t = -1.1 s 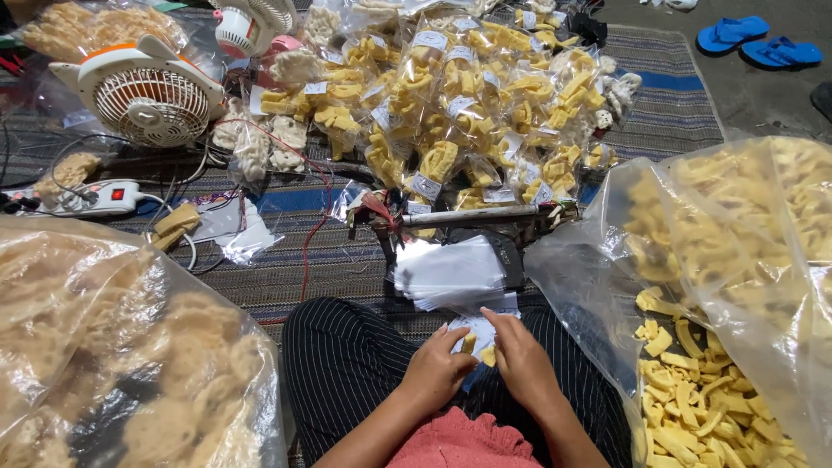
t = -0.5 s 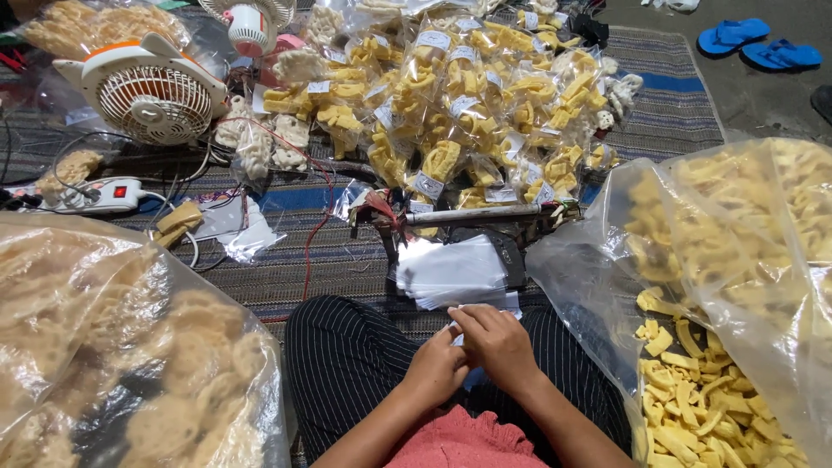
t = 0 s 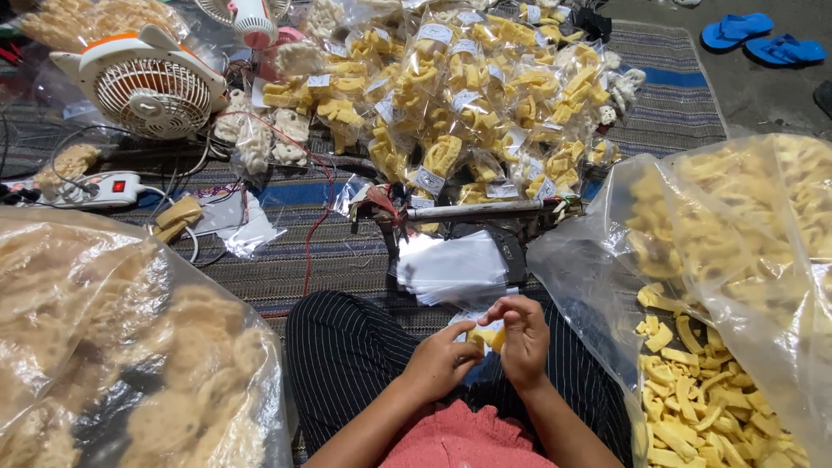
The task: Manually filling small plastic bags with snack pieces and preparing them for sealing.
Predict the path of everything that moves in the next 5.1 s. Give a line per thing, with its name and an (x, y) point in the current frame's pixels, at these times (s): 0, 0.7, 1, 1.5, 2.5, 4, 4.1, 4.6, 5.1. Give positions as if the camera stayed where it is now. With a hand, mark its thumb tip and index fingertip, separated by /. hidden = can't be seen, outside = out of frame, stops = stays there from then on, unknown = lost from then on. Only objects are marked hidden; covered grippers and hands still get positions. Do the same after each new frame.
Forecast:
small clear bag of yellow snacks: (485, 338) (464, 347) (470, 324) (473, 381) (445, 320) (401, 324) (389, 317) (368, 317) (374, 317)
left hand: (475, 361)/(480, 358) (473, 364)/(476, 356) (462, 369)/(464, 302) (461, 421)/(489, 368) (457, 357)/(442, 283) (411, 358)/(402, 316) (400, 349)/(391, 316) (381, 341)/(372, 307) (384, 345)/(378, 313)
right hand: (509, 317)/(503, 304) (470, 369)/(465, 340) (497, 325)/(494, 322) (492, 363)/(492, 364) (655, 318)/(656, 296) (508, 287)/(497, 274) (498, 308)/(479, 301) (473, 342)/(469, 317) (471, 339)/(468, 322)

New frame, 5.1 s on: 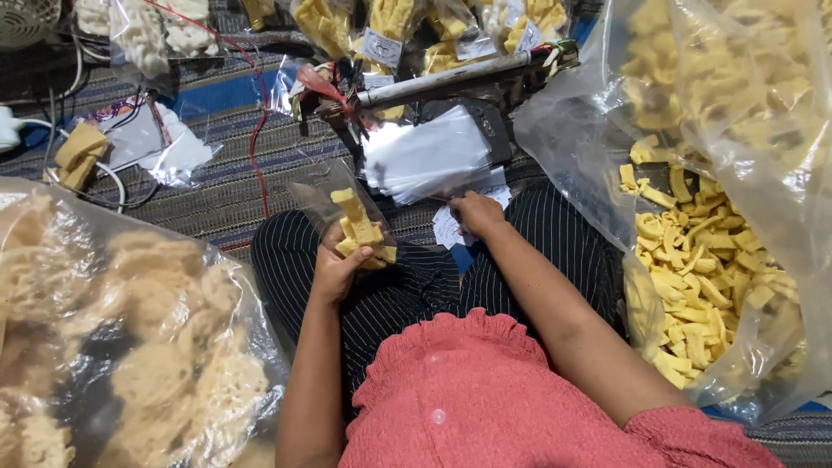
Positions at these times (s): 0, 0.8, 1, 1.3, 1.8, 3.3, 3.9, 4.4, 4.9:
small clear bag of yellow snacks: (355, 224) (437, 228) (451, 225) (457, 225) (469, 226) (454, 178) (446, 148) (446, 146) (435, 185)
small white paper label: hidden (484, 183) (484, 213) (484, 222) hidden (455, 201) (451, 173) (449, 170) hidden
left hand: (372, 251)/(358, 219) (449, 261)/(438, 200) (449, 254)/(448, 202) (444, 248)/(446, 199) (458, 234)/(453, 222) (427, 145)/(422, 152) (404, 115)/(403, 118) (405, 112)/(403, 116) (450, 172)/(447, 183)
right hand: (459, 229)/(454, 213) (506, 181)/(504, 173) (498, 238)/(494, 243) (488, 229)/(491, 231) (499, 222)/(490, 221) (483, 130)/(485, 138) (474, 90)/(476, 97) (474, 91)/(476, 96) (449, 179)/(447, 171)

